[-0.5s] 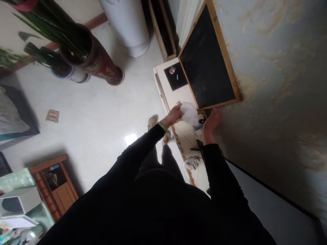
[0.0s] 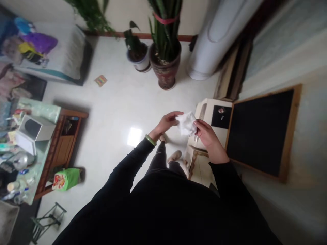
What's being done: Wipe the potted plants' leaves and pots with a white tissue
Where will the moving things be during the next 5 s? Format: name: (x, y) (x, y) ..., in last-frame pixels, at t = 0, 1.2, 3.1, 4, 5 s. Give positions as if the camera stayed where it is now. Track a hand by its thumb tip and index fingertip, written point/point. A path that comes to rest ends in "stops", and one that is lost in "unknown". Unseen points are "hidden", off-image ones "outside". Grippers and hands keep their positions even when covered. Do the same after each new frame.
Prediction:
white tissue: (186, 123) (46, 37) outside outside outside
left hand: (180, 123)/(183, 114) (45, 39)/(43, 41) unknown
right hand: (192, 122)/(194, 124) (36, 28)/(50, 38) outside outside outside

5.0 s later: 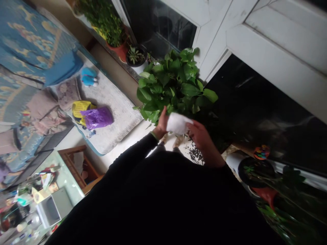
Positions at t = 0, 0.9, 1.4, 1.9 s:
white tissue: (178, 123) (197, 108) (186, 104) (189, 105)
right hand: (184, 122)/(182, 121) (198, 111)/(197, 106) (193, 109)/(190, 105) (193, 108)/(191, 105)

